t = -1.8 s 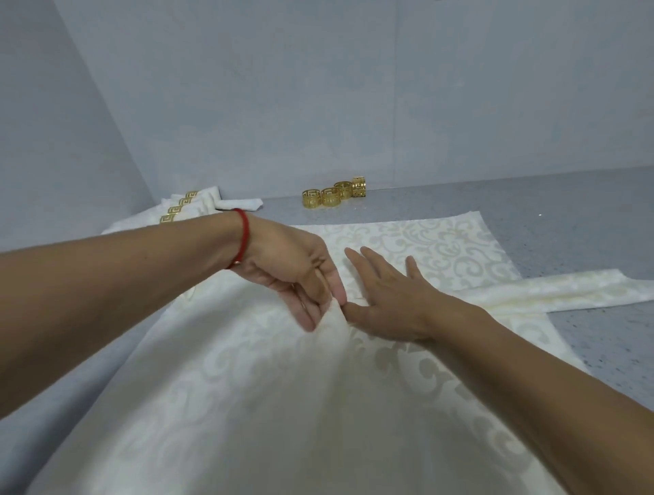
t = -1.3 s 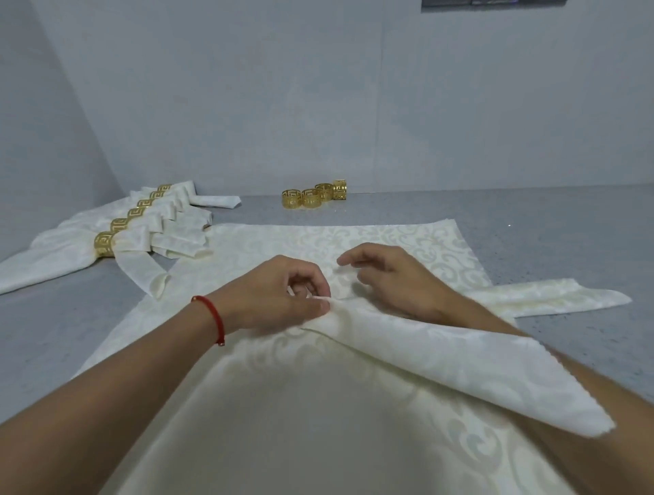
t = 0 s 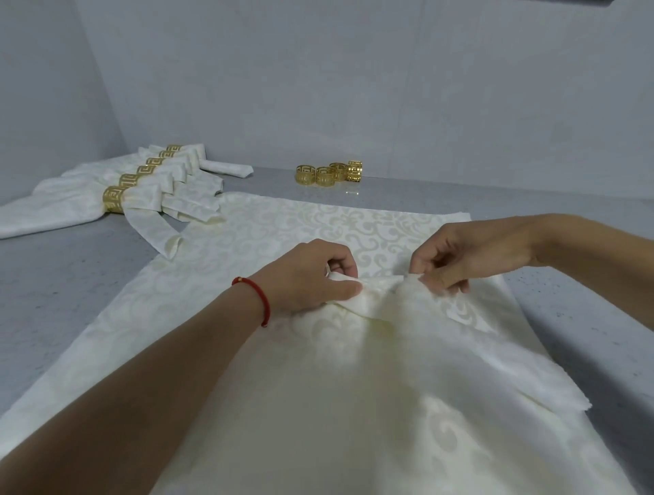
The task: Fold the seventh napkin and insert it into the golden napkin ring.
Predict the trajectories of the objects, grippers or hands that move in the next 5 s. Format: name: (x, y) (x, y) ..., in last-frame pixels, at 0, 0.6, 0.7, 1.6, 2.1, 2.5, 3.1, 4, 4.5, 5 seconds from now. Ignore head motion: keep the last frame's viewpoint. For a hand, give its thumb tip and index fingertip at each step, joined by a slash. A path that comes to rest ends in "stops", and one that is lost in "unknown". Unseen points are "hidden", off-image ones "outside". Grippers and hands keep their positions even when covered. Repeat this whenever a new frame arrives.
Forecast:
cream patterned napkin: (393, 296) (380, 295) (378, 296) (379, 281) (379, 283) (348, 249) (279, 208) (280, 195) (285, 198) (300, 203)
golden napkin ring: (325, 177) (325, 177) (325, 177) (325, 177) (325, 177) (325, 177) (325, 172) (381, 189) (360, 195) (325, 208)
left hand: (361, 284)/(352, 283) (381, 269)/(347, 287) (378, 288)/(346, 287) (378, 279)/(366, 275) (380, 286)/(364, 277) (334, 248)/(327, 247) (258, 235)/(255, 225) (250, 212)/(248, 211) (255, 214)/(253, 213) (275, 222)/(272, 216)
right hand: (419, 289)/(429, 298) (389, 287)/(419, 288) (386, 282)/(403, 277) (379, 266)/(366, 260) (383, 279)/(371, 276) (377, 194)/(367, 228) (329, 175)/(331, 165) (382, 196)/(379, 180) (363, 216)/(360, 188) (327, 229)/(331, 203)

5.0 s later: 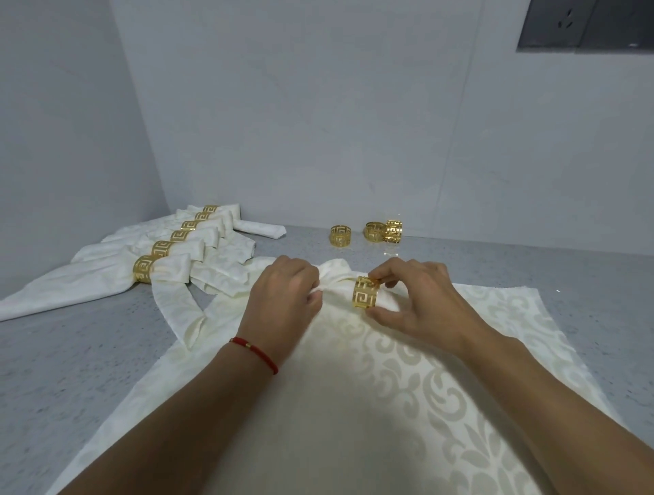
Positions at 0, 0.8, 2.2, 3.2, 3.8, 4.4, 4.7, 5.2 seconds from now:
cream patterned napkin: (335, 280) (353, 288) (366, 299) (366, 298) (342, 294) (339, 285) (349, 289) (332, 289)
golden napkin ring: (365, 293) (380, 283) (383, 289) (365, 297) (340, 293) (340, 285) (352, 286) (333, 287)
left hand: (307, 299)/(303, 296) (322, 297)/(320, 304) (338, 316)/(362, 287) (334, 300)/(335, 298) (350, 289)/(348, 284) (350, 295)/(330, 262) (327, 281)/(330, 266) (318, 297)/(321, 273)
right hand: (366, 312)/(370, 280) (386, 305)/(382, 272) (393, 312)/(387, 277) (372, 320)/(366, 284) (343, 306)/(349, 278) (360, 278)/(362, 265) (367, 269)/(370, 267) (346, 267)/(363, 278)

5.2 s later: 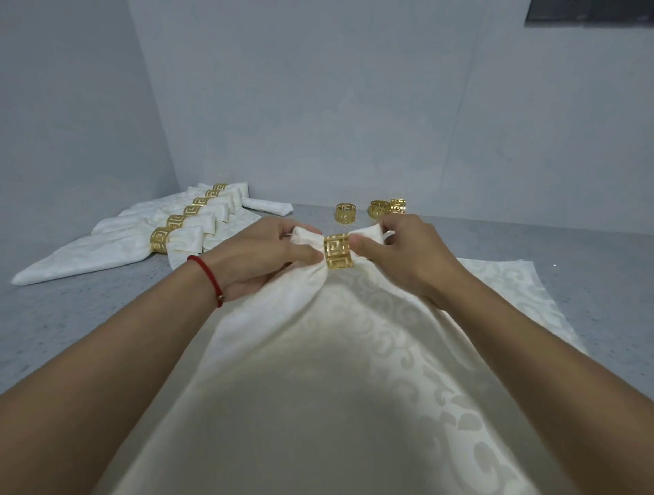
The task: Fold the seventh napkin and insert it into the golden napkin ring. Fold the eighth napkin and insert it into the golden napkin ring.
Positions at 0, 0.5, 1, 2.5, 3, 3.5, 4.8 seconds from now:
cream patterned napkin: (337, 253) (240, 278) (122, 283) (140, 258) (145, 258) stops
golden napkin ring: (338, 251) (240, 276) (119, 279) (138, 254) stops
cream patterned napkin: (347, 347) (347, 347) (347, 347) (347, 347) (364, 349) (373, 350) (409, 363)
left hand: (324, 261)/(327, 241) (224, 279)/(234, 263) (82, 298)/(107, 285) (120, 229)/(123, 237) (257, 296)/(260, 295) (297, 299)/(291, 305) (370, 322)/(372, 296)
right hand: (351, 234)/(366, 246) (255, 256)/(296, 277) (135, 281)/(164, 285) (174, 241)/(197, 249) (503, 285)/(510, 288) (552, 303)/(545, 313) (650, 367)/outside

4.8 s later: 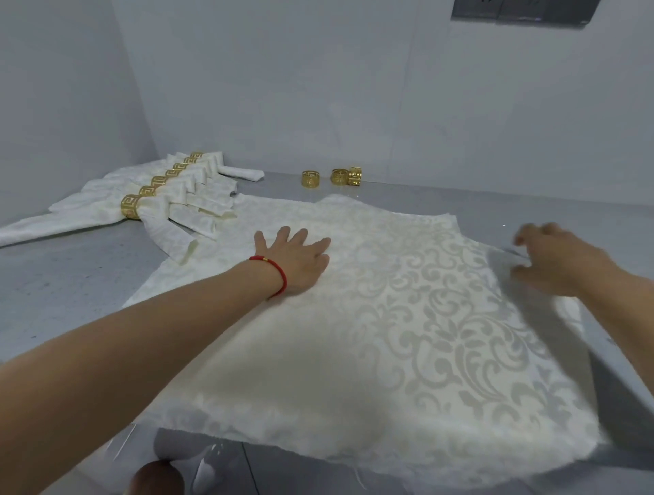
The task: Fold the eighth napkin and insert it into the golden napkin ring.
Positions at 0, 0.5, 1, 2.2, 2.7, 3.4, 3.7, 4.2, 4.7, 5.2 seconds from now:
cream patterned napkin: (363, 301) (343, 306) (338, 312) (334, 326) (348, 291) (345, 286) (343, 289) (351, 292) (354, 299) (352, 303)
left hand: (322, 252)/(326, 237) (315, 261)/(325, 242) (357, 404)/(367, 383) (272, 273)/(262, 293) (318, 214)/(298, 227) (307, 219)/(306, 225) (305, 218)/(307, 222) (354, 206)/(359, 205) (357, 219)/(360, 219) (357, 196)/(362, 200)
right hand: (514, 276)/(523, 254) (418, 395)/(412, 359) (392, 418)/(401, 415) (431, 354)/(409, 337) (422, 264)/(420, 251) (407, 226)/(413, 231) (402, 224)/(405, 228) (391, 207)/(394, 214) (373, 210)/(375, 209) (378, 217)/(371, 215)

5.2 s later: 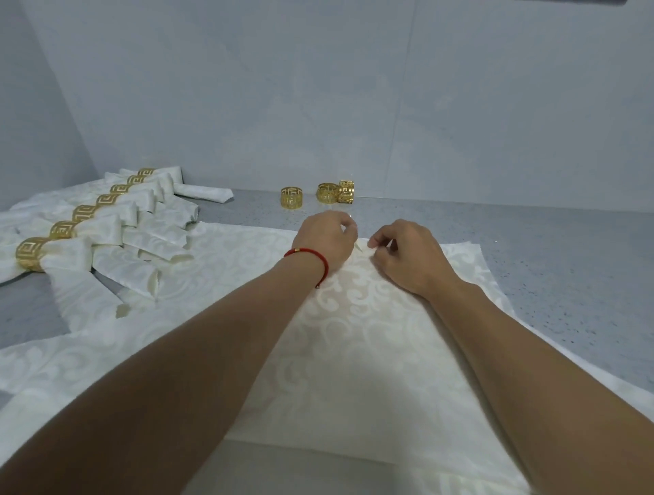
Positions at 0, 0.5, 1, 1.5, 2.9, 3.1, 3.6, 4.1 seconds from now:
left hand: (353, 224)/(359, 227) (354, 241)/(357, 241) (345, 238)/(360, 237) (350, 244)/(354, 249) (322, 251)/(347, 260) (335, 246)/(351, 245) (330, 248)/(334, 255) (319, 254)/(336, 248)
right hand: (382, 250)/(372, 247) (380, 242)/(378, 245) (382, 247)/(378, 257) (380, 255)/(380, 254) (396, 260)/(379, 256) (393, 261)/(378, 249) (404, 264)/(396, 262) (407, 275)/(393, 272)

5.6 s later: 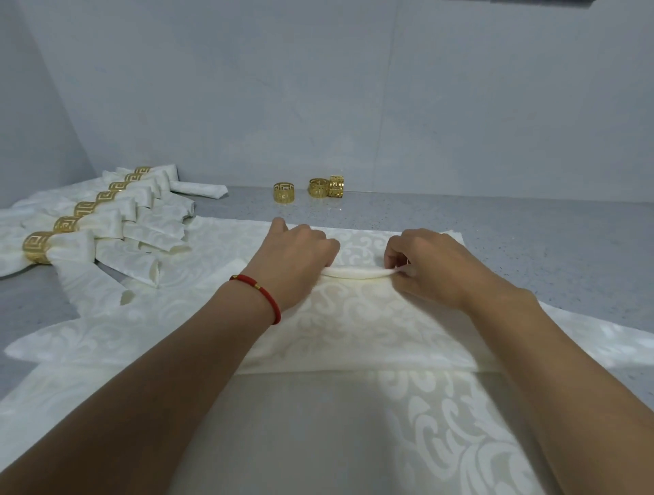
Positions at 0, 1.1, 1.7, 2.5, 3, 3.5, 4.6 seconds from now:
cream patterned napkin: (353, 316) (359, 325) (357, 327) (359, 339) (360, 352) (333, 353) (316, 361)
left hand: (305, 254)/(320, 261) (318, 285)/(324, 273) (309, 304)/(323, 303) (321, 316)/(320, 319) (324, 349)/(318, 343) (320, 406)/(300, 362) (294, 355)/(296, 344)
right hand: (402, 274)/(391, 270) (409, 292)/(401, 287) (411, 306)/(412, 307) (408, 324)/(407, 321) (427, 363)/(409, 344) (314, 327)/(321, 289) (309, 349)/(327, 295)

